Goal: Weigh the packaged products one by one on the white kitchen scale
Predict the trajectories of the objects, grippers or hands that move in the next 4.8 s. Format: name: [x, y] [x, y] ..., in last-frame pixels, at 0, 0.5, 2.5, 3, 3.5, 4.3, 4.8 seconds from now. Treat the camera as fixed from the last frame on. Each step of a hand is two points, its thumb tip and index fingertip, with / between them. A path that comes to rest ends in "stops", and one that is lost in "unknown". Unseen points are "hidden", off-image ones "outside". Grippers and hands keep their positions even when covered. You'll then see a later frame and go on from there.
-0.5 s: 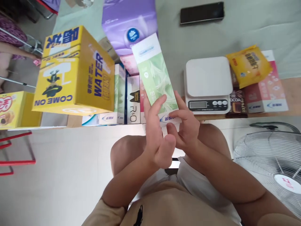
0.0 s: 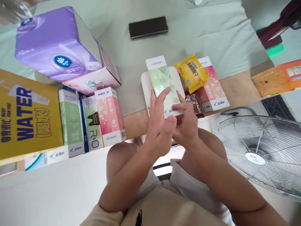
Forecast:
green and white toothpaste box: [163, 86] [167, 87] [228, 77] [229, 80] [229, 84] stops
pink and white toothpaste box: [110, 116] [110, 116] [110, 116] [110, 116] [110, 116] [110, 106] [124, 109]
left hand: [171, 114]/[174, 89] [153, 115]/[158, 96] [213, 108]/[225, 103] [214, 110]/[227, 102] [197, 120]/[204, 115] [81, 135]/[106, 116] [104, 134]/[121, 113]
right hand: [159, 121]/[170, 110] [169, 119]/[180, 102] [230, 102]/[241, 87] unknown

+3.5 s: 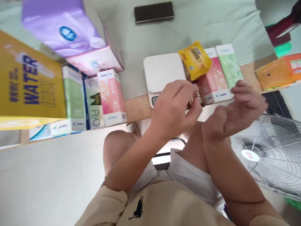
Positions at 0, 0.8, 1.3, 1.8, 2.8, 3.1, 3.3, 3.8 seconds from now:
pink and white toothpaste box: [111, 97] [110, 89] [122, 93] [164, 75] [165, 69] [174, 57] [220, 37] [229, 64]
left hand: [193, 99]/[200, 95] [82, 103]/[106, 93] [103, 103]/[120, 92] unknown
right hand: [219, 110]/[227, 96] [117, 125]/[104, 114] [121, 125]/[123, 114] [153, 104]/[158, 106] [161, 97]/[165, 82] [177, 96]/[177, 83] [221, 89]/[218, 85] [233, 88]/[238, 77]

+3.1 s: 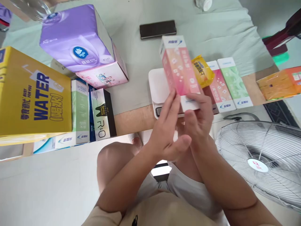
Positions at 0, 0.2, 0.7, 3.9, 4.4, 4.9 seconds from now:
pink and white toothpaste box: [181, 72] [227, 55] [234, 76] [226, 80] stops
left hand: [191, 143]/[186, 94] [227, 149]/[234, 96] [237, 113]/[232, 96] unknown
right hand: [185, 110]/[184, 97] [229, 104]/[226, 100] [239, 100]/[244, 90] [176, 126]/[172, 119] [175, 127]/[170, 117] [156, 131]/[153, 126]

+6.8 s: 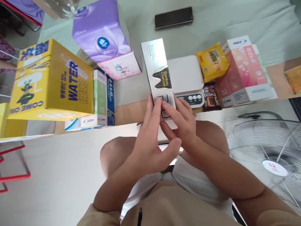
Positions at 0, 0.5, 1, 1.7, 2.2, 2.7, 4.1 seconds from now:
silver and black R&O toothpaste box: [159, 78] [189, 72] [185, 71] [195, 60] outside [268, 64] [271, 65]
left hand: [178, 139]/[160, 97] [183, 94]/[180, 82] [177, 78]/[178, 72] [182, 75]/[187, 67] [218, 114]/[227, 101] [247, 105]/[232, 72] [177, 94]/[180, 95]
right hand: [163, 118]/[159, 105] [189, 102]/[191, 89] [189, 85]/[188, 73] [190, 93]/[188, 79] outside [272, 75]/[279, 62] [205, 98]/[205, 89]

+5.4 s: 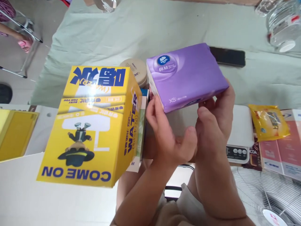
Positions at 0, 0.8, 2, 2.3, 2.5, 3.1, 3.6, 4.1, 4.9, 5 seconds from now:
purple Vinda tissue pack: [187, 77] [243, 119] outside outside outside outside outside outside stops
left hand: [192, 128]/[161, 93] [244, 151]/[224, 120] outside/[298, 151] outside outside outside outside outside [191, 111]/[170, 87] [188, 107]/[166, 83]
right hand: [198, 110]/[215, 78] [261, 148]/[271, 140] outside outside outside outside outside outside [208, 128]/[211, 110] [196, 122]/[200, 104]

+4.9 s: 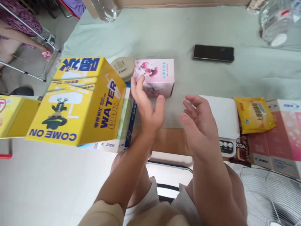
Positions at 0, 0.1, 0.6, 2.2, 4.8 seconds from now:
pink floral gift box: [155, 77] [155, 77] [162, 79] [258, 110] outside
left hand: [161, 98]/[144, 77] [156, 94]/[139, 73] [153, 96]/[142, 85] [207, 121]/[198, 107] outside
right hand: [179, 115]/[185, 99] [170, 109]/[176, 94] [162, 102]/[184, 80] [297, 153]/outside outside

